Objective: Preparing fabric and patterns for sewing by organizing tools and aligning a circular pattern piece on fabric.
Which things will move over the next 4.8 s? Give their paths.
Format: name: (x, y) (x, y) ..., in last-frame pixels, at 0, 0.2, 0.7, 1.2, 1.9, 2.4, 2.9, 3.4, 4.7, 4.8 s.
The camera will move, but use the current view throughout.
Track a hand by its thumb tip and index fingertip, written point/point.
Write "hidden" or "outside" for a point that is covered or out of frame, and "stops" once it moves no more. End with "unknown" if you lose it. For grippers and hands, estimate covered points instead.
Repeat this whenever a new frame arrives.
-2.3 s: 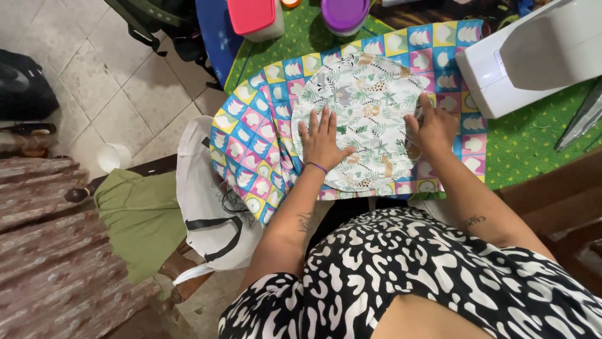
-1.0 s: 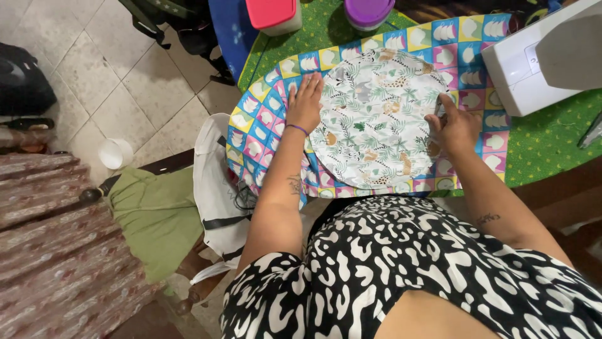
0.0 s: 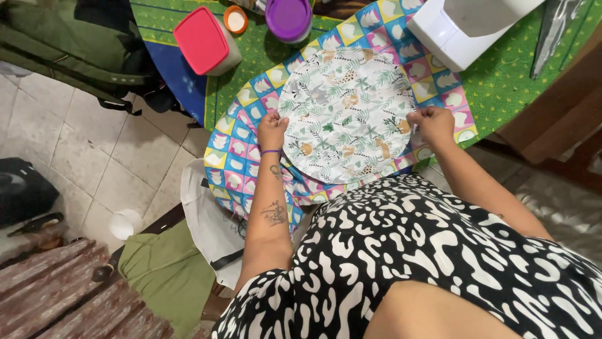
round white jungle-print fabric piece: (346, 115) (351, 116) (365, 111) (360, 108) (359, 109) (361, 107) (360, 103) (363, 106) stops
pink, blue and yellow checkered fabric: (261, 132) (261, 132) (261, 132) (261, 132) (261, 132) (261, 132) (261, 132) (272, 134) stops
left hand: (285, 118)/(279, 115) (286, 116)/(279, 113) (303, 113)/(294, 110) (303, 111)/(285, 106) (350, 148)/(332, 111) (298, 116)/(289, 115) (294, 112)/(291, 116) (272, 139)/(253, 140) (259, 149)/(251, 149) (285, 150)/(273, 151)
right hand: (408, 114)/(414, 115) (417, 113)/(421, 116) (430, 111)/(435, 114) (419, 111)/(430, 106) (397, 87)/(415, 80) (418, 97)/(428, 94) (418, 90)/(428, 93) (418, 99)/(424, 106) (431, 85)/(438, 94) (427, 97)/(437, 109)

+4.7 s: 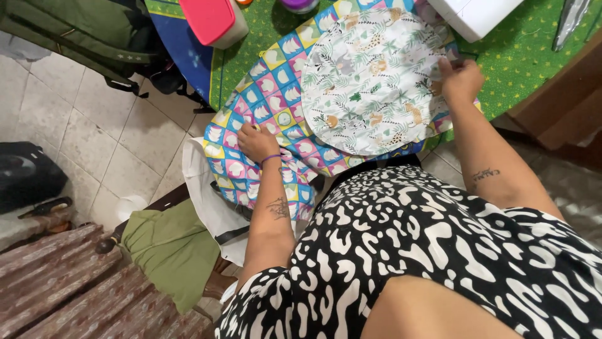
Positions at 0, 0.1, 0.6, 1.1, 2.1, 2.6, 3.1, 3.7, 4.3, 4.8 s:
round white jungle-print fabric piece: (374, 82) (374, 84) (381, 83) (383, 80) (377, 87) (377, 78) (381, 85) (382, 87) stops
left hand: (264, 125)/(256, 125) (290, 126)/(278, 126) (365, 162)/(363, 162) (355, 167)/(356, 169) (317, 109)/(308, 103) (307, 106)/(300, 99) (310, 103)/(303, 98) (311, 106)/(304, 102) (315, 108)/(307, 104) (334, 116)/(315, 101)
right hand: (441, 59)/(449, 69) (438, 72)/(447, 85) (413, 122)/(428, 132) (416, 108)/(432, 123) (432, 98)/(441, 99) (436, 91)/(443, 94) (440, 95)/(447, 98) (442, 99)/(450, 103) (441, 101)/(448, 105) (480, 88)/(489, 82)

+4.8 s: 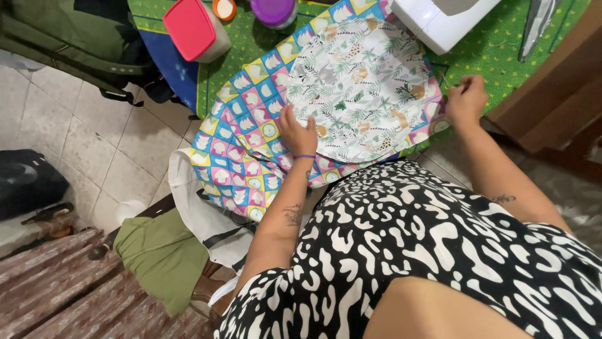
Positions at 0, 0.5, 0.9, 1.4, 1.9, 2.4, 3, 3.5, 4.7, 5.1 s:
left hand: (313, 118)/(292, 104) (390, 157)/(392, 124) (393, 160)/(394, 125) (389, 163)/(392, 127) (385, 164)/(399, 135) (383, 165)/(401, 138) (384, 166)/(402, 137) (389, 158)/(403, 141) (388, 171)/(406, 138) (390, 171)/(408, 133)
right hand: (453, 87)/(461, 82) (472, 75)/(475, 63) (479, 76)/(479, 73) (474, 75)/(479, 68) (454, 77)/(449, 73) (411, 122)/(410, 125) (409, 123)/(410, 129) (410, 124)/(417, 129) (409, 128)/(406, 128) (410, 128)/(406, 126)

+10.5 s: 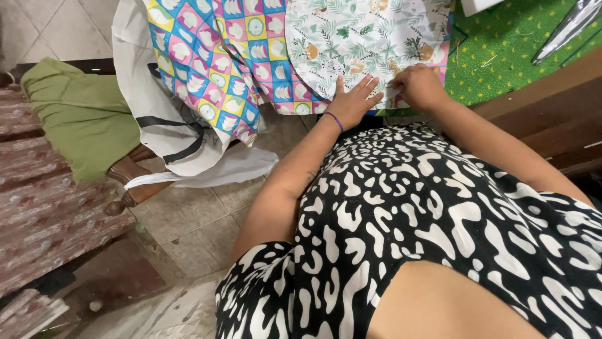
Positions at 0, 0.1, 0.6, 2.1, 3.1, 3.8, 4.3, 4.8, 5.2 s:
pink, blue and yellow checkered fabric: (259, 33) (259, 33) (259, 33) (268, 60) (270, 65) (267, 61) stops
left hand: (362, 106)/(382, 94) (355, 105)/(383, 96) (361, 118)/(381, 96) (342, 99)/(339, 107) (388, 87)/(381, 95) (384, 86)/(374, 95) (379, 86)/(371, 93) (368, 87)/(364, 89) (339, 87)/(333, 93)
right hand: (397, 87)/(394, 87) (400, 86)/(395, 84) (395, 81)/(393, 83) (396, 80)/(394, 80) (400, 77)/(397, 77) (396, 85)/(393, 81) (394, 85)/(392, 80) (390, 82)/(391, 76) (473, 58)/(474, 52)

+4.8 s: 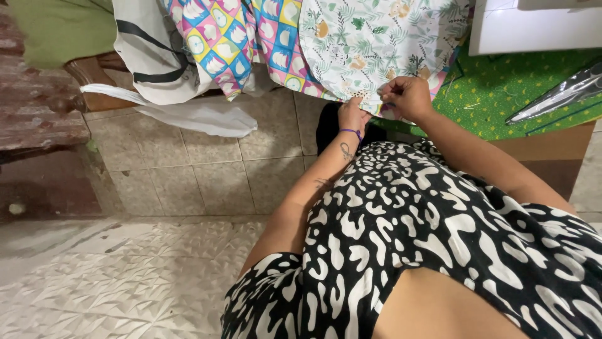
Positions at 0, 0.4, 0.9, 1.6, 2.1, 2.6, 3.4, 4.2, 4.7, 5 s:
pink, blue and yellow checkered fabric: (275, 28) (276, 25) (275, 25) (274, 31) (275, 33) (275, 33) (277, 43) stops
left hand: (361, 94)/(358, 95) (334, 83)/(328, 87) (310, 76)/(311, 80) (336, 85)/(327, 93) (343, 89)/(325, 94) (343, 89)/(334, 92) (346, 91)/(334, 96) (352, 92)/(335, 99) (344, 89)/(331, 95) (347, 89)/(333, 92)
right hand: (380, 97)/(383, 91) (457, 105)/(460, 100) (466, 118)/(471, 112) (468, 113)/(464, 109) (472, 97)/(467, 96) (466, 95)/(464, 89) (358, 97)/(360, 97) (362, 100)/(362, 100) (357, 102)/(357, 99) (355, 102)/(357, 98)

